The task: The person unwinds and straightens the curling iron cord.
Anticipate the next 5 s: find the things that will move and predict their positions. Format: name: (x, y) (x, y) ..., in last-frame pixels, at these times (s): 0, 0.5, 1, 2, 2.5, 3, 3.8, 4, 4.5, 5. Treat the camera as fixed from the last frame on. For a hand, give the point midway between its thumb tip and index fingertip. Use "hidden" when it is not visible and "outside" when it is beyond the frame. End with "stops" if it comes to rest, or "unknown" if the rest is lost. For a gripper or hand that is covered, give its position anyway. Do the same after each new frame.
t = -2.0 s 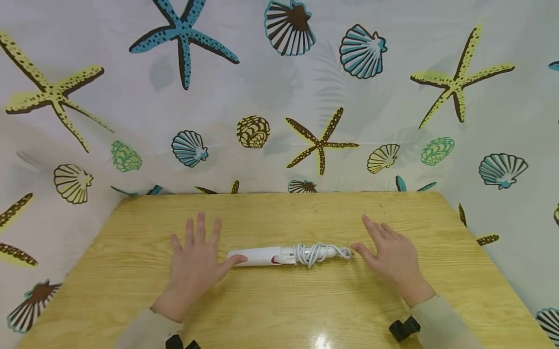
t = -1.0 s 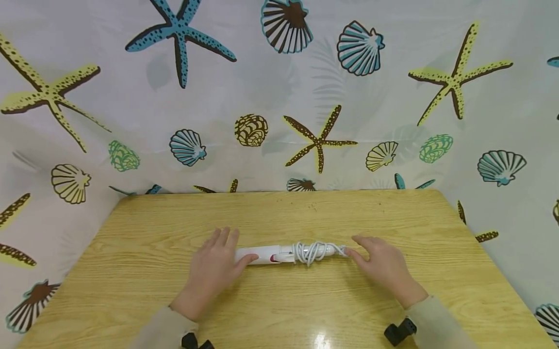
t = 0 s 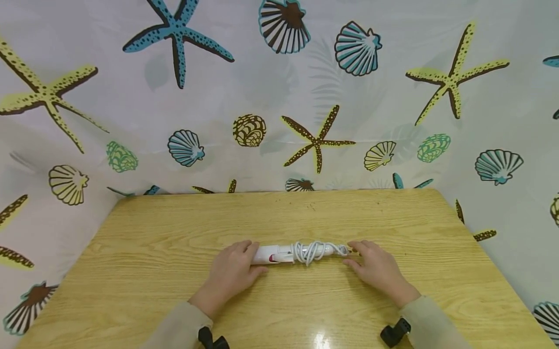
white curling iron with cord: (286, 253) (286, 253) (286, 253) (285, 248) (284, 245) stops
right hand: (325, 245) (323, 245) (324, 245) (325, 237) (324, 231) (326, 229) (325, 230) (325, 229) (321, 231) (324, 229)

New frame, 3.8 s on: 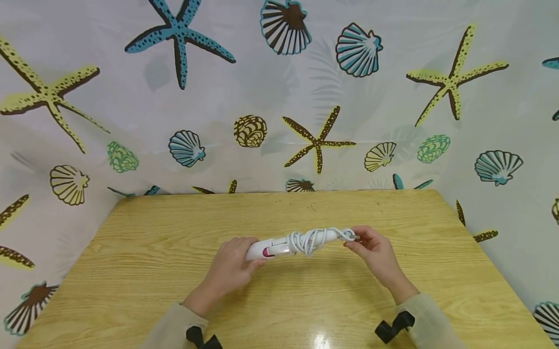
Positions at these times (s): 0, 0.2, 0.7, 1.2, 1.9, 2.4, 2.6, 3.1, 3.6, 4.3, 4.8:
white curling iron with cord: (284, 245) (285, 244) (286, 242) (284, 244) (282, 254) (276, 249) (272, 245) (264, 236) (262, 238) (265, 253) (265, 257)
left hand: (250, 243) (251, 243) (253, 243) (251, 243) (249, 249) (244, 245) (241, 243) (234, 237) (233, 238) (234, 249) (235, 251)
right hand: (326, 231) (325, 230) (321, 232) (324, 229) (331, 226) (334, 226) (333, 228) (331, 233) (332, 232) (347, 221) (361, 213)

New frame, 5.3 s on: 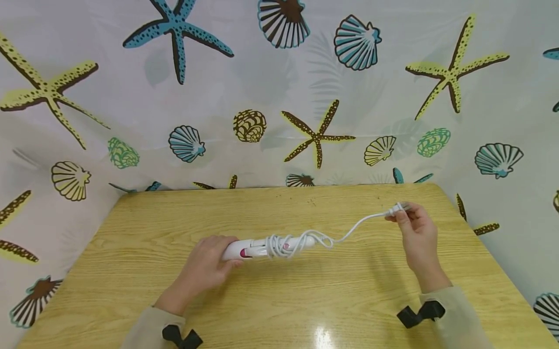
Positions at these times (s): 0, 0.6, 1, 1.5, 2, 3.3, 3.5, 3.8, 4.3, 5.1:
white curling iron with cord: (259, 248) (255, 239) (252, 235) (248, 231) (249, 236) (250, 239) stops
left hand: (231, 243) (225, 237) (222, 234) (220, 231) (220, 234) stops
right hand: (370, 204) (376, 206) (376, 216) (373, 226) (362, 235) (349, 245) (338, 238) (324, 233) (310, 231) (300, 226)

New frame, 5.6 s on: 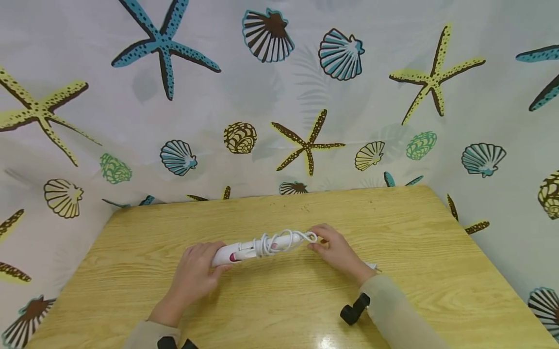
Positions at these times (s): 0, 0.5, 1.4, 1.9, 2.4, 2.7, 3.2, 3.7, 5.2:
white curling iron with cord: (249, 250) (249, 253) (250, 259) (251, 264) (248, 260) (245, 251) (243, 246) (238, 243) (241, 252)
left hand: (219, 247) (219, 250) (220, 256) (221, 259) (218, 256) (215, 249) (213, 247) (211, 245) (213, 250)
right hand: (289, 233) (288, 236) (294, 226) (299, 221) (300, 221) (301, 223) (302, 231) (300, 234) (319, 216)

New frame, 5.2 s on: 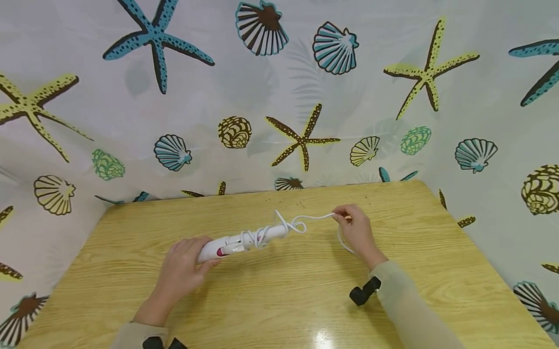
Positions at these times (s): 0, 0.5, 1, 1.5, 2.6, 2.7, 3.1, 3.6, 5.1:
right hand: (313, 210) (323, 196) (334, 194) (351, 197) (359, 206) (357, 210) (355, 211) (355, 208) (301, 208)

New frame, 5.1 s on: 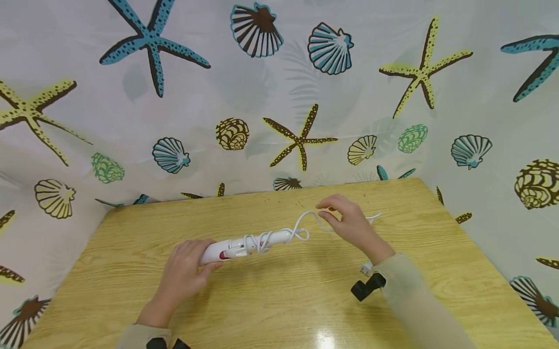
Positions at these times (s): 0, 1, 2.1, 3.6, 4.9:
right hand: (300, 208) (290, 212) (290, 215) (299, 222) (307, 205)

